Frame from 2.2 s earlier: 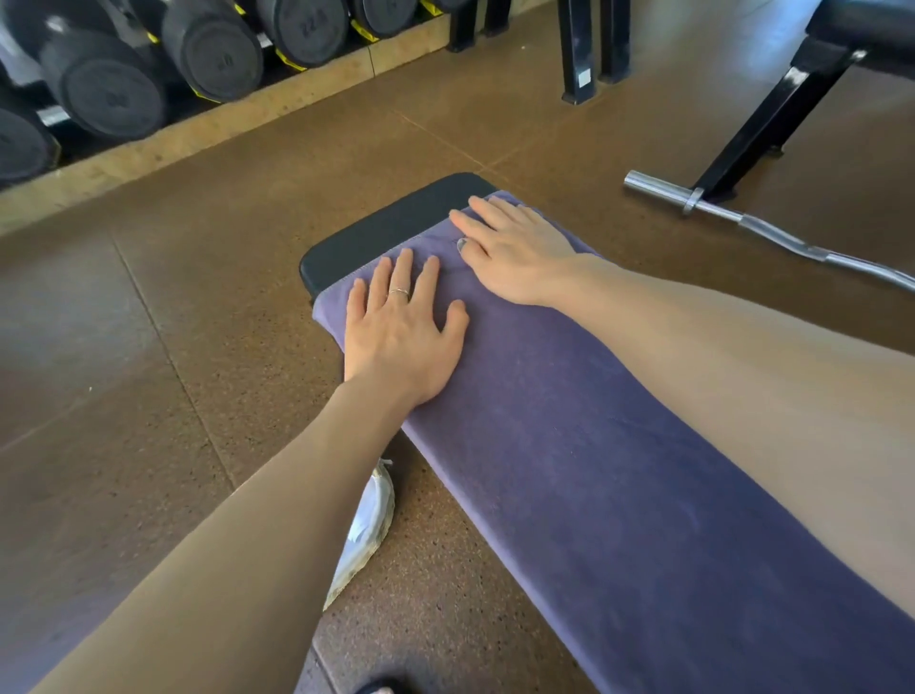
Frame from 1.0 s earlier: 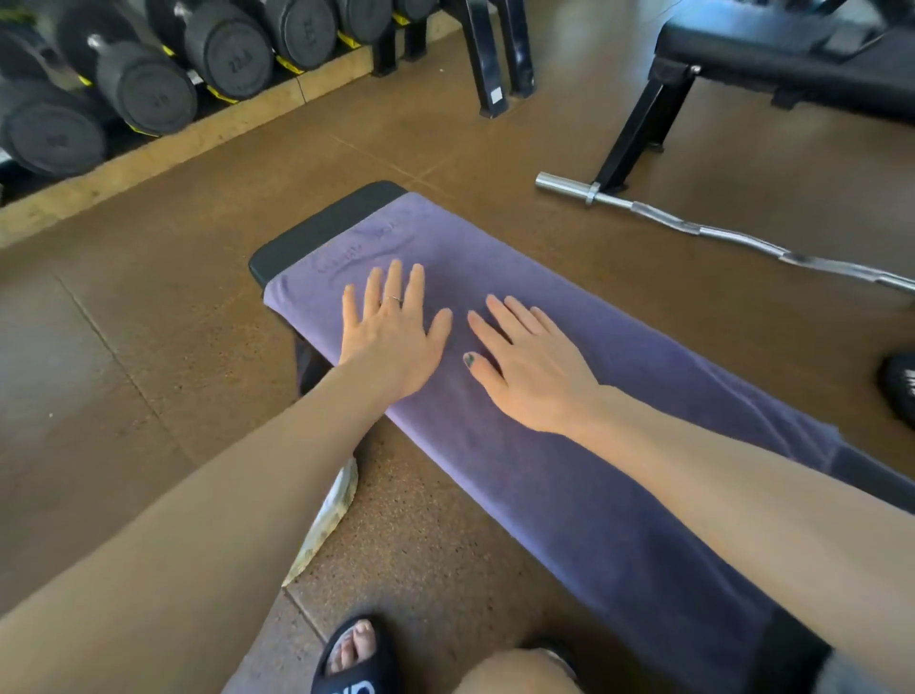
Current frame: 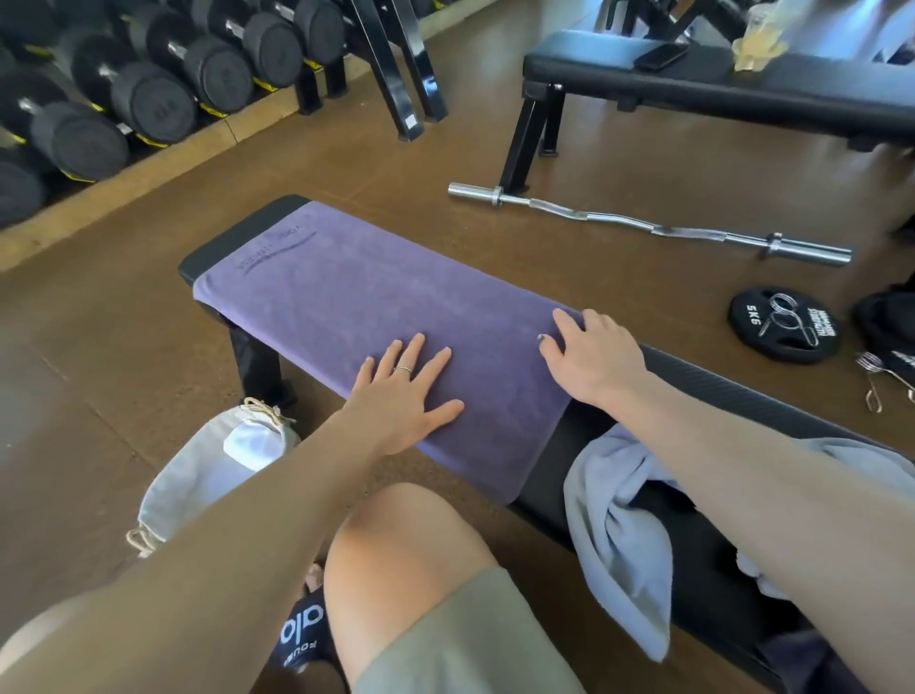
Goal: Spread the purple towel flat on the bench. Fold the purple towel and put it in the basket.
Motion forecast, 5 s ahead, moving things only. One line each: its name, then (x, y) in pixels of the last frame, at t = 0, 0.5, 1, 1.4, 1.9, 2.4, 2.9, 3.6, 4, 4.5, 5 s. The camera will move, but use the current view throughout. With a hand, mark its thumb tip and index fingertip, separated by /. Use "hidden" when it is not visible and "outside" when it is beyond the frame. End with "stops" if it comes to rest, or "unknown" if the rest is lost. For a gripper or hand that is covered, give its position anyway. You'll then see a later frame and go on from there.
purple towel: (397, 326) (402, 327) (409, 324) (371, 304) (333, 284) (325, 278) (340, 297) (331, 299) (326, 288) (316, 278) (369, 320)
left hand: (460, 398)/(448, 345) (540, 432)/(492, 412) (532, 439)/(500, 409) (400, 365)/(386, 369) (233, 281)/(242, 296) (190, 253)/(187, 268) (202, 284)/(206, 291) (188, 282)/(191, 287) (231, 287)/(216, 317) (290, 361)/(294, 356) (343, 433)/(343, 418)
right hand: (548, 335)/(560, 314) (589, 309)/(597, 287) (618, 267)/(606, 240) (577, 212)/(565, 213) (398, 164)/(394, 161) (338, 151)/(332, 153) (339, 203)/(345, 206) (331, 193)/(339, 197) (350, 203)/(375, 216) (426, 232)/(424, 236) (483, 262)/(481, 269)

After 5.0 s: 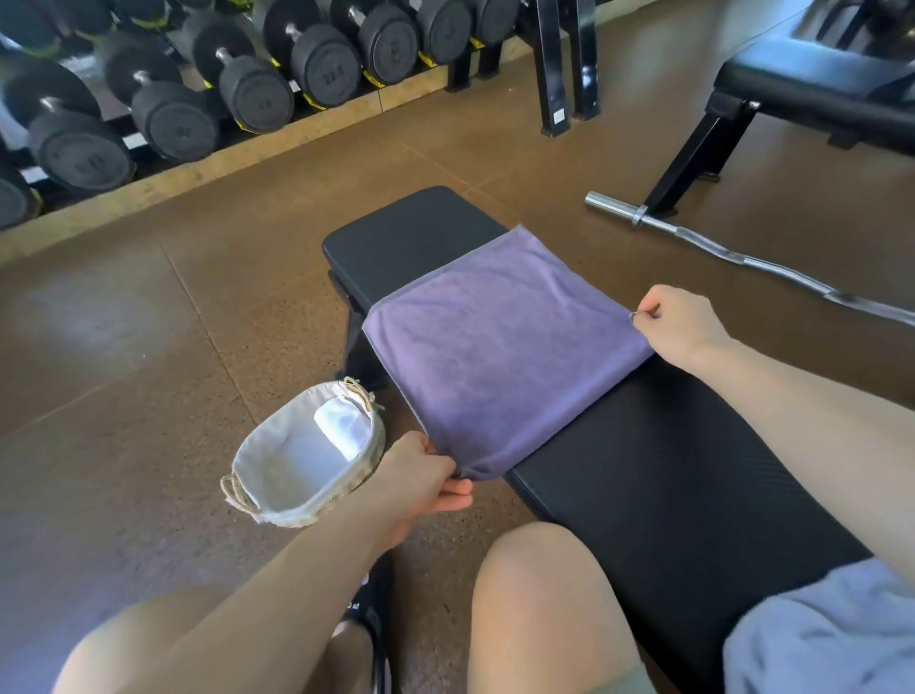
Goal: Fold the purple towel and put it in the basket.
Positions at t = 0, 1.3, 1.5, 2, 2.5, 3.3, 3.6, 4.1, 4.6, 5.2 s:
purple towel: (503, 351) (509, 373) (511, 371) (515, 368) (513, 363) (510, 363) (514, 365) (506, 358) (506, 343) (505, 346)
left hand: (453, 471)/(454, 452) (373, 320)/(371, 321) (368, 319)/(368, 316) (367, 313)/(365, 308) (363, 305)/(363, 302) (361, 303)/(361, 307) (364, 306)/(364, 312) (367, 302)/(365, 275) (512, 382)/(485, 337) (502, 347)/(482, 303)
right hand: (647, 314)/(641, 320) (552, 245)/(551, 250) (557, 238)/(552, 243) (554, 235)/(549, 234) (547, 228)/(546, 226) (534, 227)/(540, 239) (533, 231)/(538, 242) (527, 235)/(524, 218) (591, 315)/(600, 288) (516, 333)/(512, 302)

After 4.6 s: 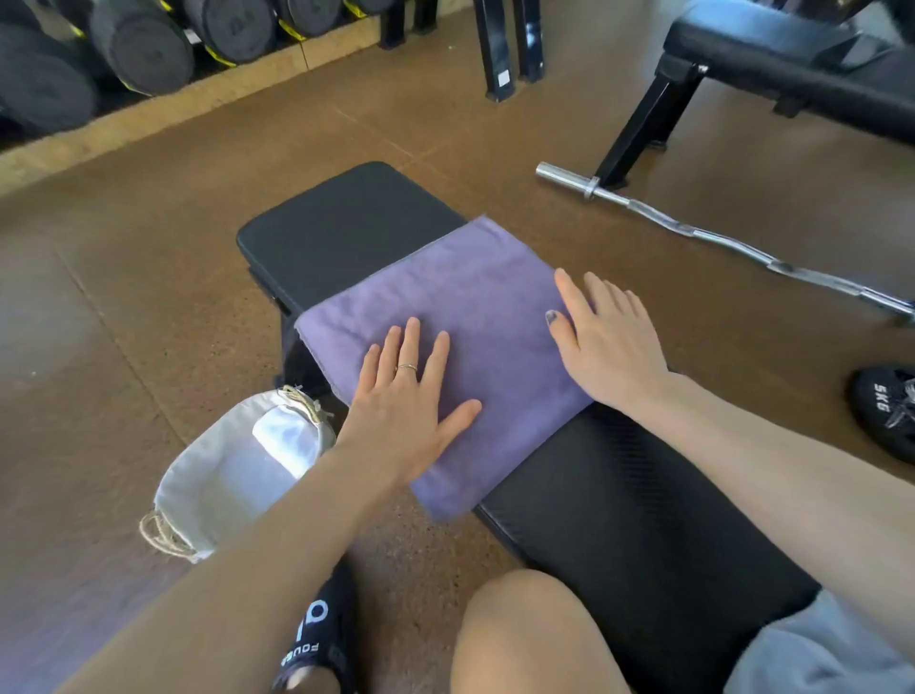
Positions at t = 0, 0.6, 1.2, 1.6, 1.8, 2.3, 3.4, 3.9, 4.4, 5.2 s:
purple towel: (465, 351) (464, 356) (463, 358) (462, 365) (459, 365) (481, 370) (477, 375) (473, 352) (473, 369) (463, 369)
left hand: (475, 401)/(441, 345) (461, 359)/(435, 305) (425, 336)/(407, 289) (429, 334)/(409, 287) (416, 320)/(386, 273) (425, 245)/(416, 231) (432, 251)/(430, 241) (441, 273)/(456, 241) (480, 278)/(474, 277) (469, 274)/(459, 264)
right hand: (558, 314)/(565, 281) (476, 341)/(468, 303) (477, 286)/(476, 256) (431, 261)/(423, 233) (477, 232)/(475, 214) (483, 217)/(478, 217) (466, 239)/(463, 231) (477, 247)/(473, 243) (499, 270)/(486, 273) (496, 261)/(500, 256)

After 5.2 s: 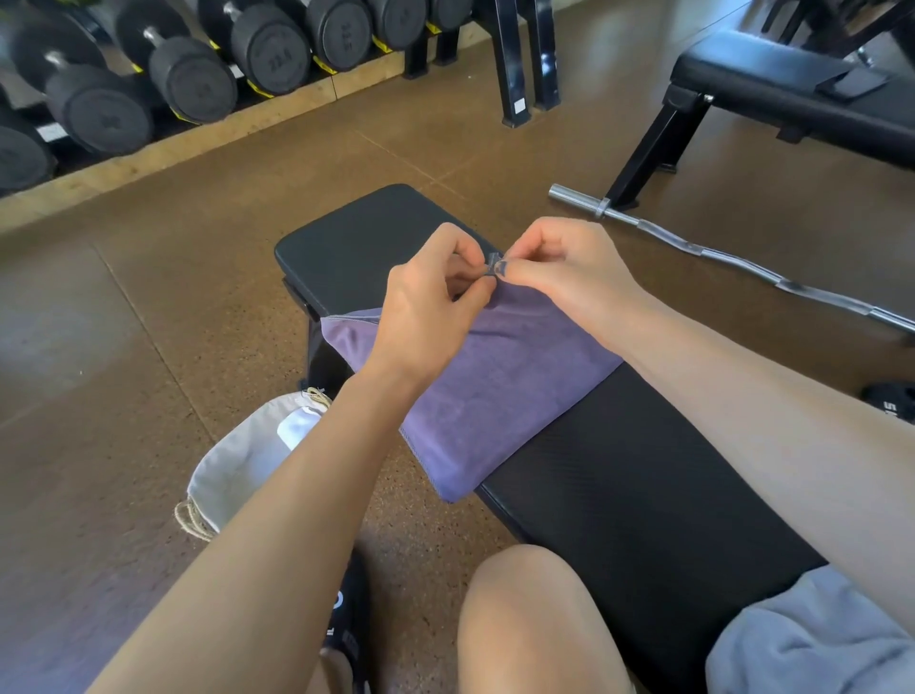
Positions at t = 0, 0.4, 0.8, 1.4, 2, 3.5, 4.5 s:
purple towel: (475, 365) (475, 364) (480, 363) (482, 360) (492, 355) (451, 302) (482, 317)
left hand: (482, 282)/(473, 273) (473, 292)/(469, 281) (441, 304)/(444, 293) (435, 311)/(433, 299) (375, 336)/(375, 333) (168, 238)/(163, 202) (228, 208)/(214, 190)
right hand: (506, 271)/(509, 267) (501, 265)/(482, 263) (516, 236)/(496, 234) (533, 221)/(514, 214) (564, 218)/(545, 211) (730, 79)/(697, 48) (736, 83)/(710, 69)

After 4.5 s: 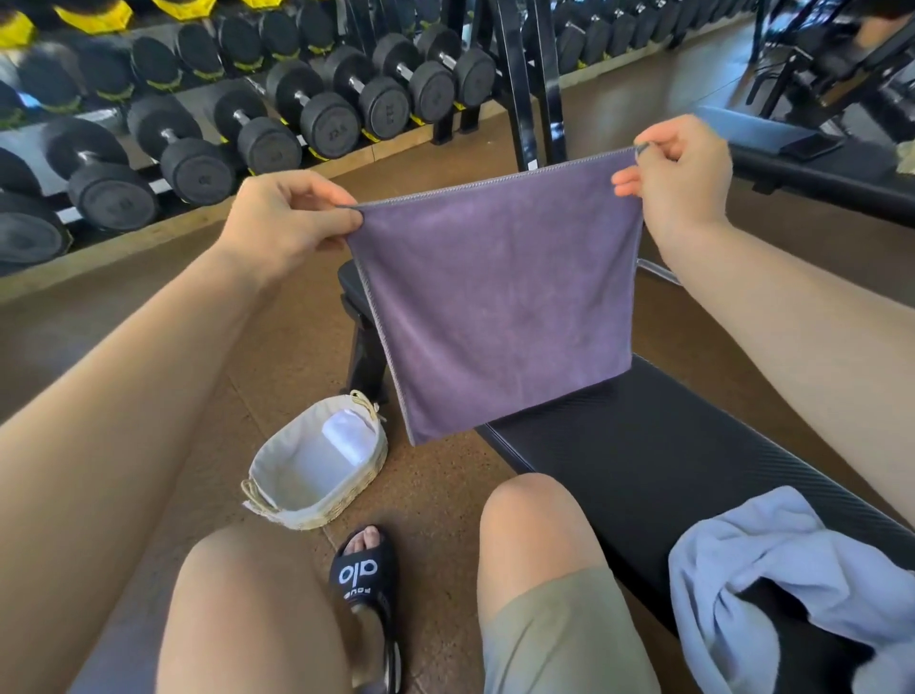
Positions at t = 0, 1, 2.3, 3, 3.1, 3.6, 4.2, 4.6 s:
purple towel: (503, 293) (527, 359) (536, 365) (532, 377) (532, 376) (557, 363) stops
left hand: (359, 221)/(356, 210) (521, 452)/(532, 451) (436, 366)/(434, 348) (413, 356)/(413, 345) (414, 351)/(412, 340) (488, 269)/(504, 269) (513, 290)/(510, 275) (500, 294)/(496, 290)
right hand: (658, 152)/(641, 145) (659, 358)/(653, 353) (543, 485)/(533, 475) (552, 484)/(550, 480) (552, 480)/(552, 474) (641, 395)/(639, 388) (662, 374)/(656, 370) (658, 377)/(657, 356)

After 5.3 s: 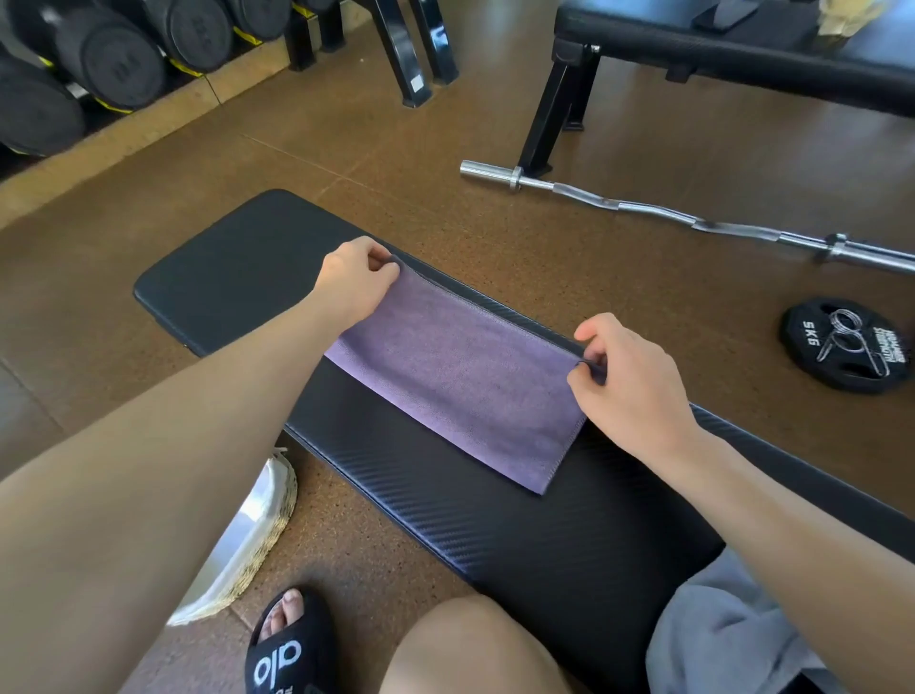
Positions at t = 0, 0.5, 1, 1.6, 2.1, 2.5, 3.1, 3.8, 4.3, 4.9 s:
purple towel: (457, 375) (465, 372) (469, 372) (464, 359) (462, 362) (444, 365) (451, 373) (446, 415) (464, 415) (472, 424)
left hand: (389, 259)/(390, 255) (381, 260)/(391, 259) (383, 263)/(392, 262) (451, 347)/(457, 310) (403, 333)/(400, 288) (546, 485)/(510, 450) (533, 490)/(517, 479) (488, 553)/(473, 531) (460, 575)/(477, 539) (454, 548)/(453, 545)
right hand: (584, 367)/(579, 339) (593, 365)/(589, 336) (586, 367)/(585, 341) (471, 405)/(479, 355) (482, 420)/(510, 376) (559, 376)/(565, 350) (570, 397)/(588, 392) (519, 457)/(543, 408) (591, 461)/(591, 420) (638, 485)/(574, 469)

